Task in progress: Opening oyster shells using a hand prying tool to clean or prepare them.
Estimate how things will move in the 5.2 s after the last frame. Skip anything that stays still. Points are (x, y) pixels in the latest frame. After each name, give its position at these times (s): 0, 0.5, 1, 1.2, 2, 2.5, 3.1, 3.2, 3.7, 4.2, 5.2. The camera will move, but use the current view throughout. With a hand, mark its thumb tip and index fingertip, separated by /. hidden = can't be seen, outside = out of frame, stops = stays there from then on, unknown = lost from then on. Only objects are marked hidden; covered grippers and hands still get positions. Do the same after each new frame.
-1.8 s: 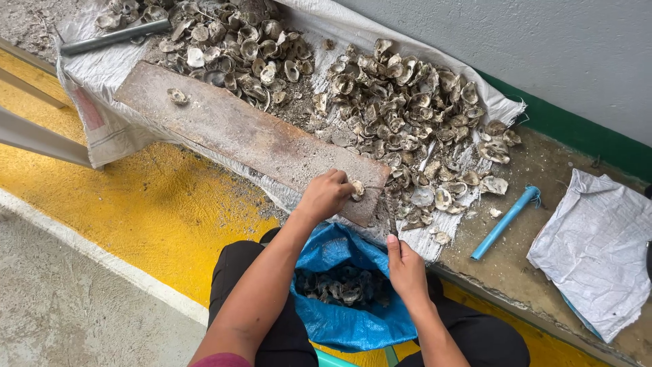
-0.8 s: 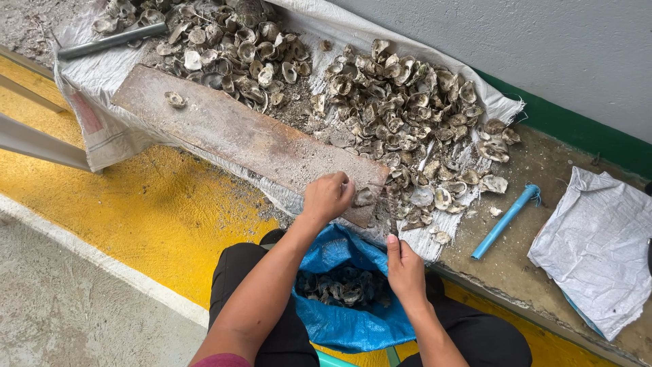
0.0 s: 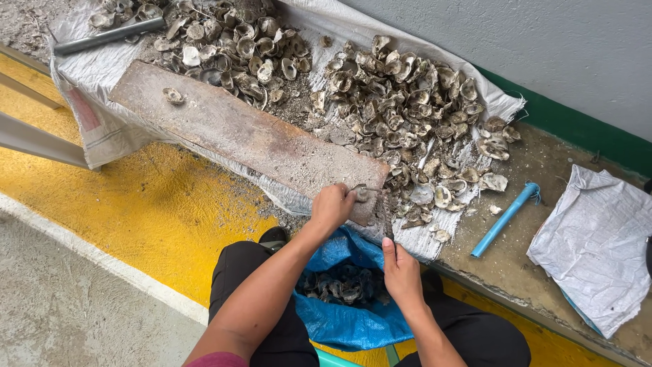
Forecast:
metal rebar pick tool: (387, 218) (385, 216) (388, 216) (428, 220) (430, 220) (392, 219) (390, 219) (391, 219) (424, 225) (387, 219) (417, 217)
right hand: (387, 240)/(386, 259) (384, 238)/(388, 260) (387, 237)/(389, 257) (414, 241)/(405, 253) (416, 241)/(407, 255) (387, 239)/(390, 260) (386, 241)/(389, 253) (388, 241)/(389, 258) (410, 244)/(402, 260) (384, 239)/(388, 256) (409, 239)/(402, 256)

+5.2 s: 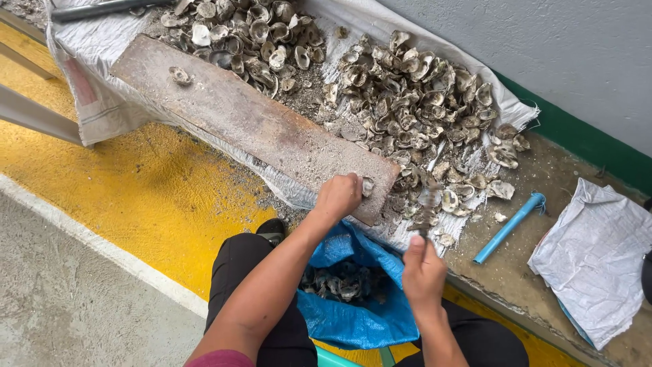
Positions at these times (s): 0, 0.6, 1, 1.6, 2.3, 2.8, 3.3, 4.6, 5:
metal rebar pick tool: (425, 217) (398, 220) (393, 225) (404, 215) (393, 220) stops
right hand: (416, 239)/(407, 254) (393, 239)/(393, 256) (407, 248)/(401, 265) (397, 239)/(395, 257) (391, 241)/(394, 258) (388, 243)/(393, 262) (393, 239)/(396, 261) (388, 239)/(391, 252) (390, 239)/(392, 256)

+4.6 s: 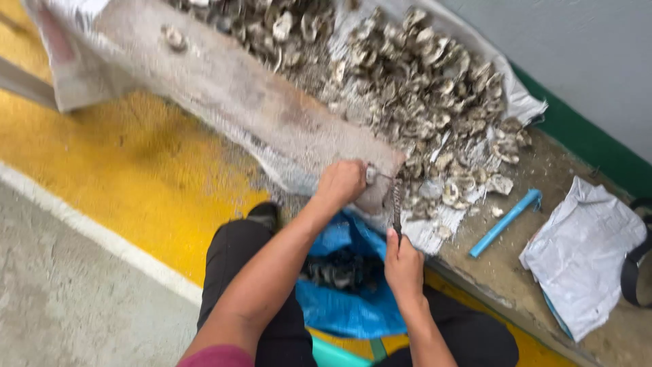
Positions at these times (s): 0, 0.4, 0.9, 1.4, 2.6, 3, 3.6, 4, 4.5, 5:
metal rebar pick tool: (397, 209) (397, 214) (407, 207) (408, 210) (410, 207) (409, 209) (408, 208) (409, 208) (410, 208) (401, 212)
left hand: (365, 166)/(359, 174) (369, 169)/(360, 177) (366, 166)/(360, 174) (368, 169)/(361, 164) (356, 170)/(364, 166) (358, 171)/(366, 166) (365, 167)/(371, 163) (373, 168)/(374, 162) (376, 165)/(373, 163) (369, 169)/(366, 156)
right hand: (388, 231)/(390, 244) (391, 231)/(391, 248) (397, 230)/(396, 245) (403, 230)/(395, 254) stops

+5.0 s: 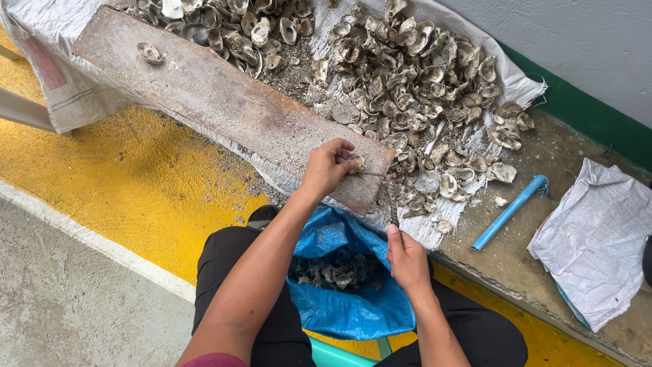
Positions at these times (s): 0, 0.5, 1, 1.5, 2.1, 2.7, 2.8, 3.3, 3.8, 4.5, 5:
metal rebar pick tool: (392, 205) (405, 202) (400, 200) (393, 202) (385, 204) (398, 200) (421, 212) (383, 204) (406, 202) (405, 206) (393, 203)
small oyster shell: (354, 163) (361, 165) (356, 162) (345, 173) (356, 167) (356, 165) (357, 165) (357, 167) (353, 166) (366, 175) (346, 158)
left hand: (356, 164)/(352, 151) (354, 172)/(359, 163) (350, 177)/(352, 161) (346, 146)/(334, 143) (352, 179)/(345, 165) (354, 177)/(345, 163) (355, 177)/(345, 164) (353, 178)/(348, 163) (353, 177)/(350, 165) (357, 174)/(356, 172) (348, 166)/(335, 150)
right hand: (393, 227)/(389, 252) (400, 224)/(393, 249) (396, 224)/(391, 248) (392, 227)/(387, 252) (382, 224)/(385, 244) (394, 225)/(395, 246) (414, 224)/(407, 242) (380, 223)/(386, 242) (400, 229)/(396, 251) (399, 230)/(396, 252) (390, 225)/(387, 245)

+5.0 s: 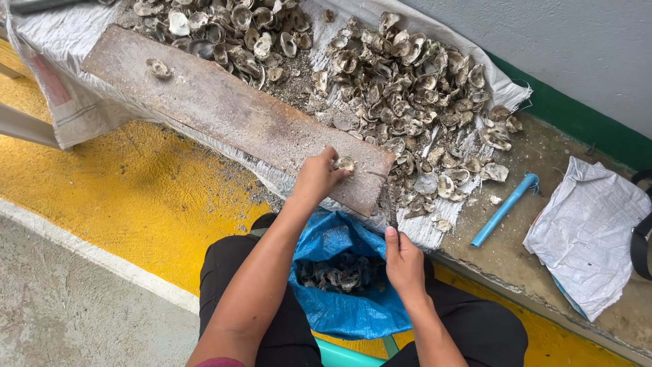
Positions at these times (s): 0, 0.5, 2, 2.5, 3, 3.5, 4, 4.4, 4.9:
metal rebar pick tool: (392, 207) (377, 198) (367, 198) (377, 191) (403, 195) (401, 193) (402, 196) (425, 196) (454, 192)
small oyster shell: (345, 165) (345, 166) (342, 162) (344, 160) (340, 167) (352, 163) (367, 169) (342, 268) hidden
left hand: (348, 173)/(335, 159) (347, 174)/(334, 164) (341, 174)/(333, 157) (341, 170)/(334, 156) (341, 169)/(333, 162) (348, 162)/(349, 153) (359, 168)/(358, 159) (332, 268)/(336, 265) (332, 82)/(331, 83)
right hand: (391, 228)/(388, 248) (376, 219)/(380, 240) (366, 216)/(371, 235) (371, 214)/(375, 231) (398, 215)/(391, 237) (396, 216)/(391, 239) (401, 212)/(399, 236) (422, 216)/(414, 241) (447, 210)/(435, 235)

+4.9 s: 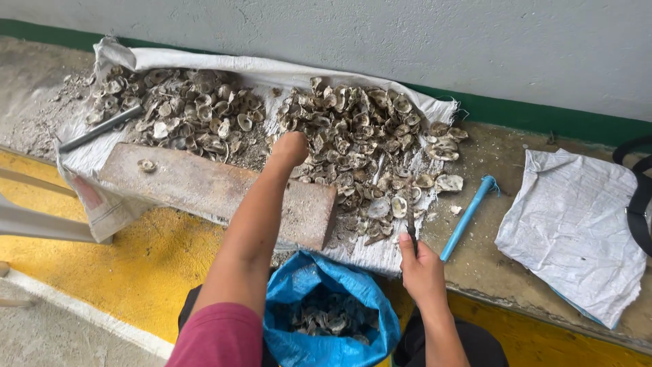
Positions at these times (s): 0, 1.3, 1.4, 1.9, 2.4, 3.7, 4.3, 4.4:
metal rebar pick tool: (411, 217) (396, 218) (398, 219) (388, 215) (386, 215) (347, 227) (346, 232) (346, 232)
rough oyster shell: hidden hidden hidden (298, 108) (311, 177) (316, 201) stops
left hand: (304, 145)/(305, 146) (325, 167)/(339, 163) (319, 148)/(329, 150) (303, 121)/(305, 112) (302, 185)/(304, 177) (310, 195)/(302, 206) (308, 196)/(304, 201) (309, 196)/(305, 201)
right hand: (405, 235)/(405, 262) (387, 236)/(394, 262) (389, 235)/(395, 260) (380, 230)/(388, 256) (378, 232)/(386, 255) (350, 247)/(361, 266) (346, 253)/(356, 274) (347, 256)/(358, 274)

